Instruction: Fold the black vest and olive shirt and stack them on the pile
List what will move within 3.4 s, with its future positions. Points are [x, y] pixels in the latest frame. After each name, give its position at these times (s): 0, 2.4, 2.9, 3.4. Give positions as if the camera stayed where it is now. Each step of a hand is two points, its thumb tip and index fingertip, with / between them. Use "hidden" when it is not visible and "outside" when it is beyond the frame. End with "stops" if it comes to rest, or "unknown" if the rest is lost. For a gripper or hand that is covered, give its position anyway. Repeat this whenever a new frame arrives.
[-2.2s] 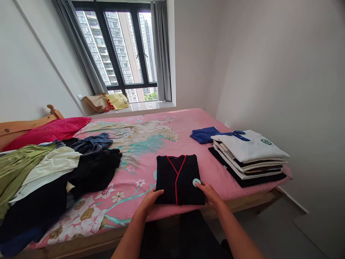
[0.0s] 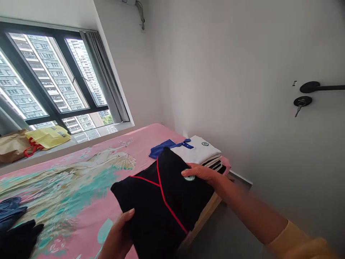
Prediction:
right hand: [183, 173]/[176, 168] outside unknown

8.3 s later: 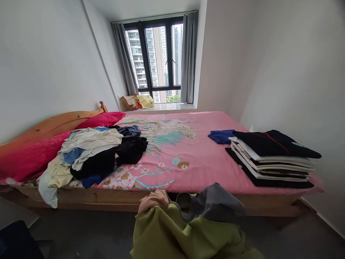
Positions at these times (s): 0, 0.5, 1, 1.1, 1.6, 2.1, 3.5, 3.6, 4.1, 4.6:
olive green shirt: hidden hidden [192, 210] [194, 213] [191, 224] [192, 222] [186, 197] [186, 198] [187, 197] [186, 210]

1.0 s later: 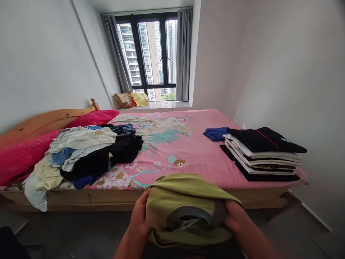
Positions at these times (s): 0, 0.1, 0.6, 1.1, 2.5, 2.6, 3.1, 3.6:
olive green shirt: [189, 207] [190, 211] [187, 220] [188, 219] [182, 194] [182, 195] [183, 195] [182, 208]
left hand: [155, 193]/[163, 194] [150, 191]/[156, 190] [158, 209]/[156, 202] [162, 217]/[169, 205] [176, 224]/[177, 216] [177, 248]/[182, 232] [156, 226]/[148, 229] [130, 251]/[142, 232]
right hand: [212, 191]/[206, 188] [214, 191]/[208, 188] [217, 202]/[216, 199] [209, 212]/[208, 205] [216, 202]/[208, 191] [216, 205]/[209, 190] [220, 207]/[222, 204] [232, 220]/[225, 219]

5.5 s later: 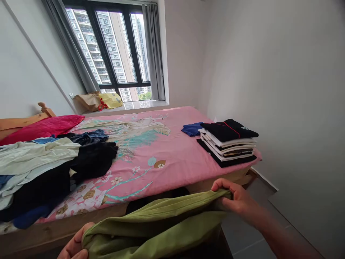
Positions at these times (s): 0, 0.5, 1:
olive green shirt: [159, 227] [166, 159] [156, 169]
right hand: [222, 198]/[218, 193] [218, 114]/[212, 113] [198, 169]/[194, 167]

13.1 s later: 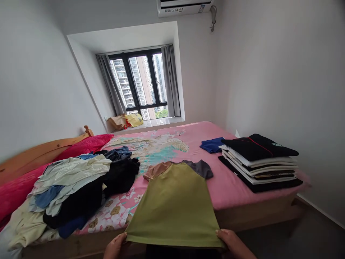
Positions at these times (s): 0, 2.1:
olive green shirt: [175, 203] [184, 205]
right hand: [214, 229]/[218, 239] [230, 188]/[231, 183]

